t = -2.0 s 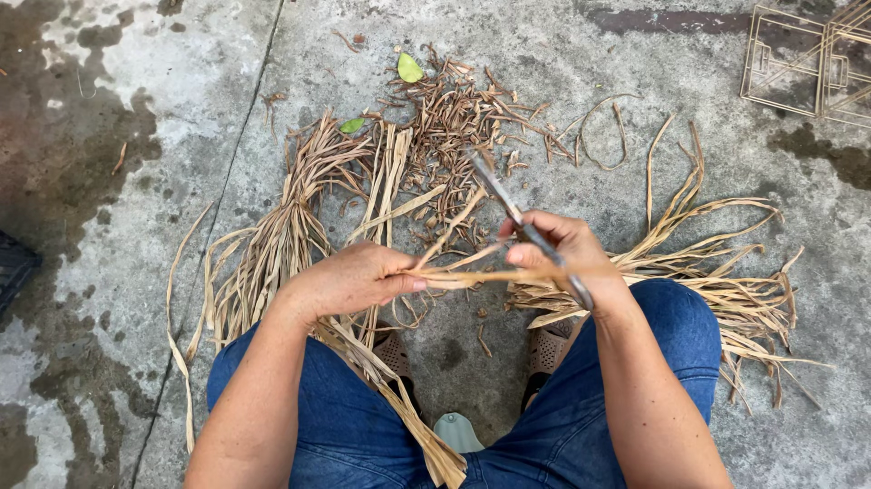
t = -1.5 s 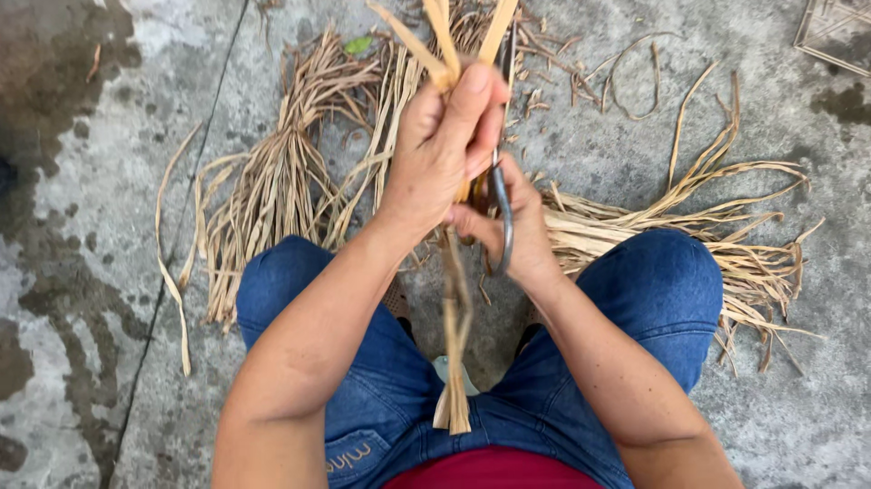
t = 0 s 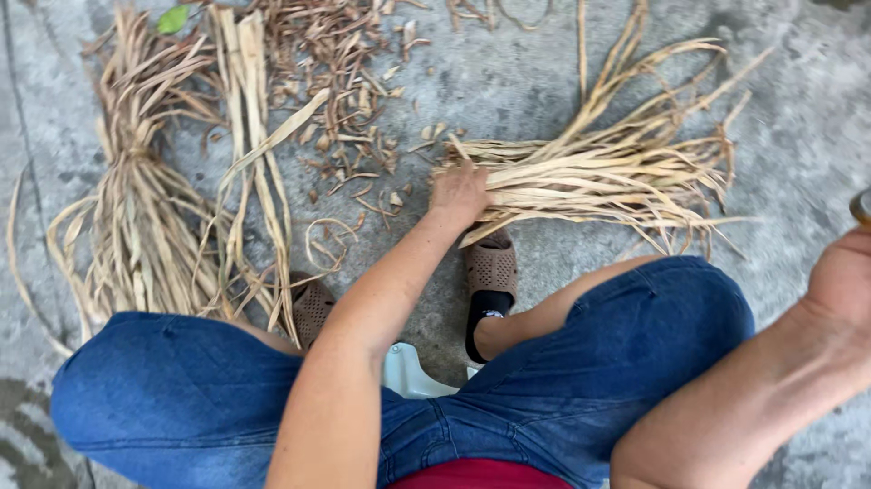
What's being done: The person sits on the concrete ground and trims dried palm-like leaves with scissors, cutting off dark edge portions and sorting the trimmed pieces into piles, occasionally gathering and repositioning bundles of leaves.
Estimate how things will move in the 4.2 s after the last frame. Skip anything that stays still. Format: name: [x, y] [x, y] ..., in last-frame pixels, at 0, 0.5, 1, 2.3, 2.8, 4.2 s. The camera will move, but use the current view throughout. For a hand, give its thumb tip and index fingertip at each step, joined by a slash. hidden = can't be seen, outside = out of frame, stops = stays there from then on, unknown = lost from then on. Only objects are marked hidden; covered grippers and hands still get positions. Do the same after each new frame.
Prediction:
small bunch of dried leaf strips: [572, 179] [507, 135] hidden hidden hidden hidden
bunch of broad dried leaves: [250, 136] [250, 136] [200, 98] [66, 171] [183, 181] [242, 222]
left hand: [493, 190]/[484, 165] [238, 99]/[155, 52] [210, 94]/[195, 86] outside/[85, 80] [137, 199]/[228, 139] [213, 282]/[315, 262]

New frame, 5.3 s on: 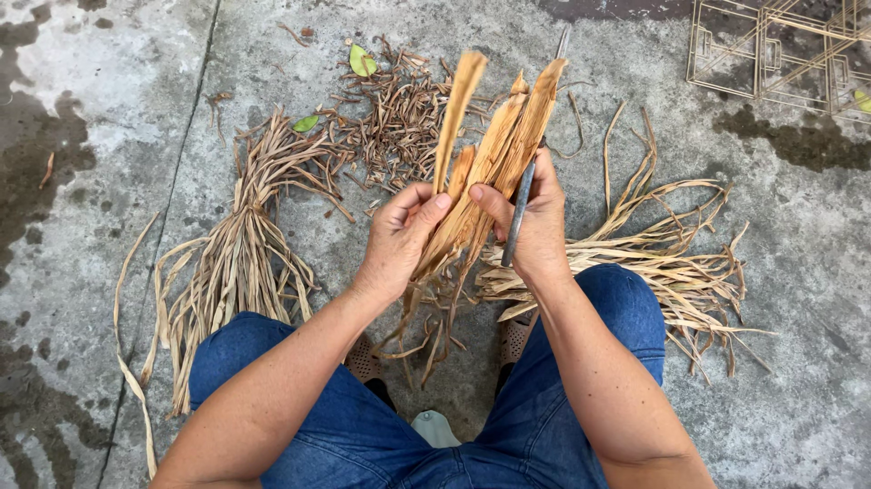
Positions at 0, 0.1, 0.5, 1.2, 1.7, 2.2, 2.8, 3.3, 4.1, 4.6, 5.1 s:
large metal scissors: [528, 174] [525, 173] [483, 186] [493, 180] [523, 153] [516, 158] [507, 165] [493, 200] [471, 212] [464, 218] [493, 186]
bunch of broad dried leaves: [456, 224] [453, 224] [434, 221] [438, 222] [430, 231] [424, 234] [417, 229] [343, 205] [329, 213] [326, 215] [338, 212]
left hand: [445, 203]/[451, 208] [443, 202]/[447, 209] [426, 182]/[431, 180] [440, 220]/[452, 189] [454, 233]/[459, 212] [450, 233]/[450, 215] [438, 218]/[450, 207] [378, 191]/[378, 189] [366, 205]/[366, 209] [365, 210]/[364, 215] [378, 212]/[377, 219]
right hand: [473, 185]/[501, 165] [470, 188]/[497, 167] [436, 209]/[462, 180] [444, 200]/[466, 169] [468, 195]/[498, 152] [467, 198]/[501, 153] [464, 197]/[487, 156] [460, 239]/[473, 166] [450, 249]/[454, 221] [439, 250]/[444, 220] [464, 220]/[469, 184]

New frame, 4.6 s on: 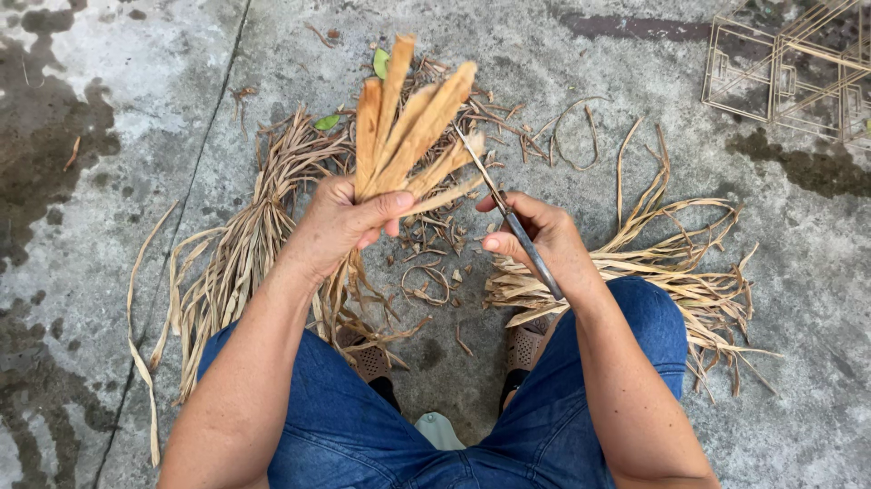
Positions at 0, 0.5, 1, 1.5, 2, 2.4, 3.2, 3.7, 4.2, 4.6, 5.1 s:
large metal scissors: [506, 212] [539, 182] [533, 195] [537, 185] [604, 156] [589, 166] [518, 206] [540, 184] [593, 172] [589, 170] [530, 206]
bunch of broad dried leaves: [370, 201] [381, 199] [395, 200] [383, 204] [437, 230] [465, 237] [393, 209] [407, 224] [463, 239] [442, 226] [415, 217]
left hand: [410, 198]/[407, 204] [422, 202]/[418, 210] [420, 188]/[431, 208] [418, 194]/[422, 203] [466, 218]/[479, 210] [496, 234]/[502, 226] [437, 206]/[432, 192] [442, 218]/[446, 212] [486, 244]/[491, 240] [465, 212]/[477, 210] [437, 210]/[446, 209]
right hand: [481, 243]/[484, 214] [509, 213]/[512, 179] [505, 226]/[512, 193] [505, 220]/[515, 179] [541, 192]/[563, 155] [536, 193]/[556, 154] [495, 239]/[498, 193] [505, 212]/[516, 189] [533, 196]/[563, 162] [542, 200]/[562, 161] [511, 246]/[515, 203]

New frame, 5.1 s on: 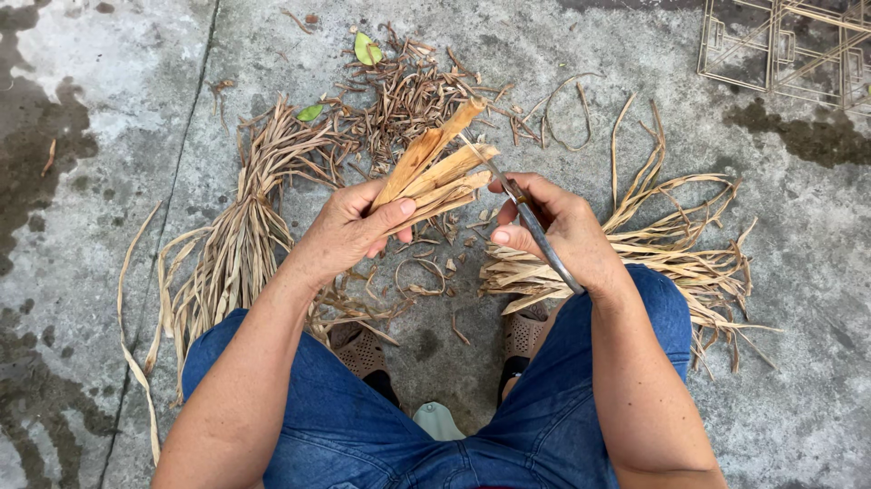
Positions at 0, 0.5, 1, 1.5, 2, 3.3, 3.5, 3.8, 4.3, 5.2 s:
large metal scissors: [512, 193] [553, 168] [595, 146] [614, 139] [590, 145] [517, 165] [520, 151] [506, 152] [369, 298] [438, 207]
bunch of broad dried leaves: [388, 211] [393, 215] [445, 232] [435, 235] [421, 244] [413, 226] [412, 229] [402, 221] [374, 192] [389, 218]
left hand: [410, 202]/[422, 200] [418, 205]/[429, 202] [462, 233]/[468, 209] [451, 218]/[471, 216] [442, 224]/[463, 238] [447, 203]/[459, 199] [446, 209]/[462, 204] [437, 198]/[444, 185] [388, 155]/[394, 145] [410, 187]/[412, 175]
right hand: [492, 237]/[496, 190] [508, 195]/[524, 164] [533, 169]/[563, 131] [549, 183]/[564, 133] [533, 197]/[541, 145] [484, 206]/[481, 159] [478, 192]/[479, 147] [468, 186]/[476, 146] [376, 323]/[362, 265] [405, 244]/[428, 189]

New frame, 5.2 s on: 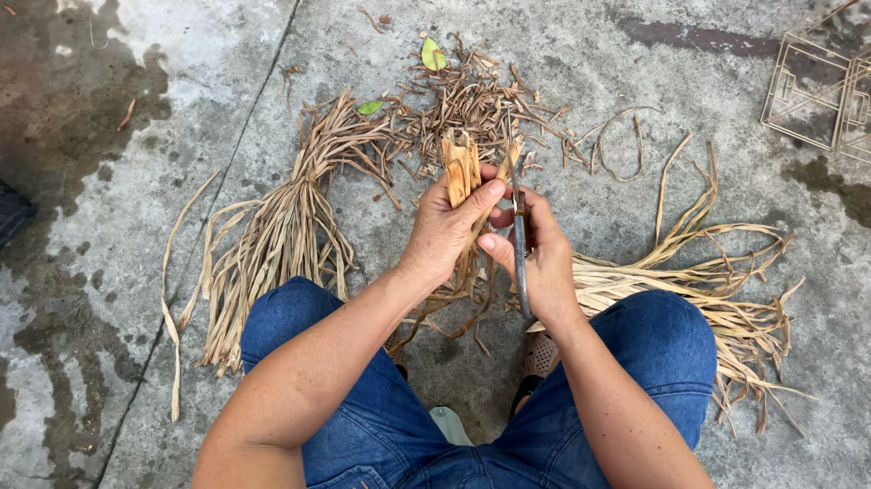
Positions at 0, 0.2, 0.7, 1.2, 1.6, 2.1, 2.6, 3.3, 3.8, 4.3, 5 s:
large metal scissors: [517, 211] [519, 210] [560, 206] [560, 204] [603, 198] [555, 218] [547, 216] [599, 219] [641, 204] [586, 223] [555, 218]
bunch of broad dried leaves: [465, 215] [470, 218] [472, 221] [510, 223] [490, 246] [450, 215] [455, 215] [499, 240] [507, 248] [478, 222] [478, 218]
left hand: [493, 187]/[494, 177] [497, 189]/[499, 179] [500, 198]/[501, 189] [529, 243]/[514, 197] [527, 230]/[533, 210] [489, 207]/[489, 191] [496, 206]/[495, 191] [532, 255]/[518, 215] [539, 247]/[542, 226] [508, 209]/[514, 197] [507, 205]/[507, 183]
right hand: [481, 240]/[507, 193] [485, 237]/[504, 202] [512, 216]/[537, 190] [514, 220]/[545, 188] [547, 213]/[570, 182] [524, 250]/[538, 199] [519, 249]/[528, 218] [547, 231]/[578, 194] [575, 223]/[606, 186] [544, 247]/[568, 193] [529, 254]/[538, 225]

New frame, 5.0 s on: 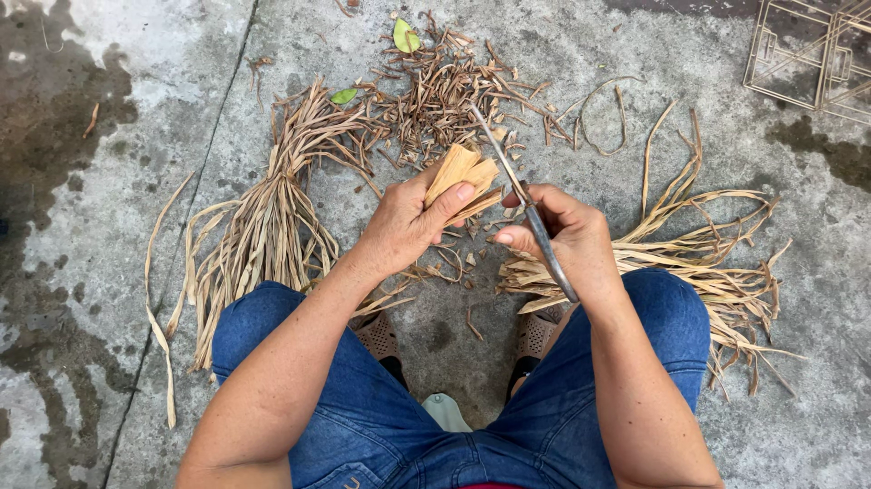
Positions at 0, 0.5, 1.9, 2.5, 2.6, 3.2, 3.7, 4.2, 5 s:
large metal scissors: [524, 198] [524, 192] hidden [488, 230] [482, 233] [465, 273] [436, 297] [483, 209] [514, 197]
bunch of broad dried leaves: [442, 204] [469, 212] [377, 167] [360, 178] [337, 159] [327, 140] [307, 147] [350, 133] [376, 144]
left hand: [469, 187]/[471, 164] [489, 239]/[478, 147] [364, 199]/[331, 125] [338, 117]/[349, 103] [306, 91]/[312, 76] [264, 22]/[290, 17] [270, 34]/[309, 37] [385, 116]/[397, 124] [385, 122]/[426, 147]
right hand: [498, 238]/[508, 206] [486, 235]/[507, 177] [491, 173]/[535, 155] [433, 236]/[465, 216] [431, 246]/[457, 221] [447, 299]/[450, 276] [431, 327]/[438, 288] [460, 243]/[483, 197] [482, 221]/[493, 191]

